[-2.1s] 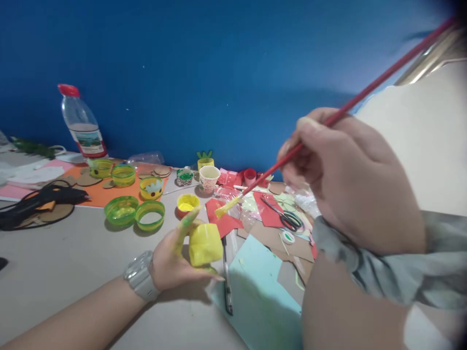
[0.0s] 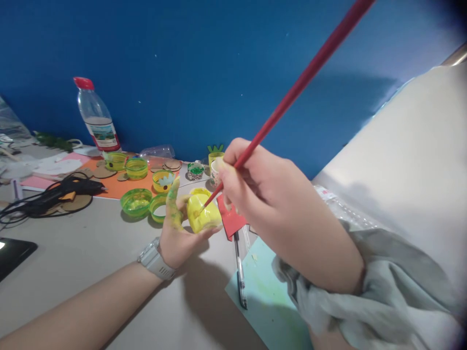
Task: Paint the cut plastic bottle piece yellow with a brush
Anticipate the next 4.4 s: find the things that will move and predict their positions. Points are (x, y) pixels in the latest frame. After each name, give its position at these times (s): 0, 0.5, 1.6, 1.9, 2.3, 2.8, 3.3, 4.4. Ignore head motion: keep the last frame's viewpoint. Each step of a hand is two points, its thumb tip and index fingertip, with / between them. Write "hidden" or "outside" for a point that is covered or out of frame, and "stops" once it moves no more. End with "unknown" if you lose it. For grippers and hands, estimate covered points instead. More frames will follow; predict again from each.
red-handled paintbrush: (274, 119) (283, 115) (279, 120) (300, 121) (297, 118) (278, 122) (261, 120) (287, 120)
left hand: (218, 226)/(180, 178) (215, 223)/(178, 178) (219, 233)/(180, 181) (219, 237)/(184, 183) (218, 234)/(182, 181) (215, 222)/(183, 178) (214, 220)/(183, 178) (212, 218)/(180, 176)
right hand: (226, 160)/(237, 185) (232, 153)/(244, 177) (229, 150)/(237, 175) (246, 145)/(252, 171) (240, 152)/(249, 174) (225, 163)/(232, 183) (216, 166)/(228, 185) (237, 152)/(248, 177)

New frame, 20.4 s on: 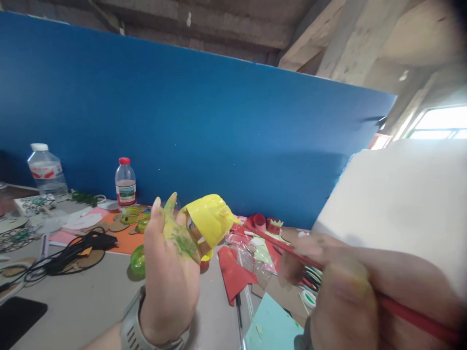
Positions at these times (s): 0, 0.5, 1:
yellow cut plastic bottle piece: hidden (208, 219) (174, 194)

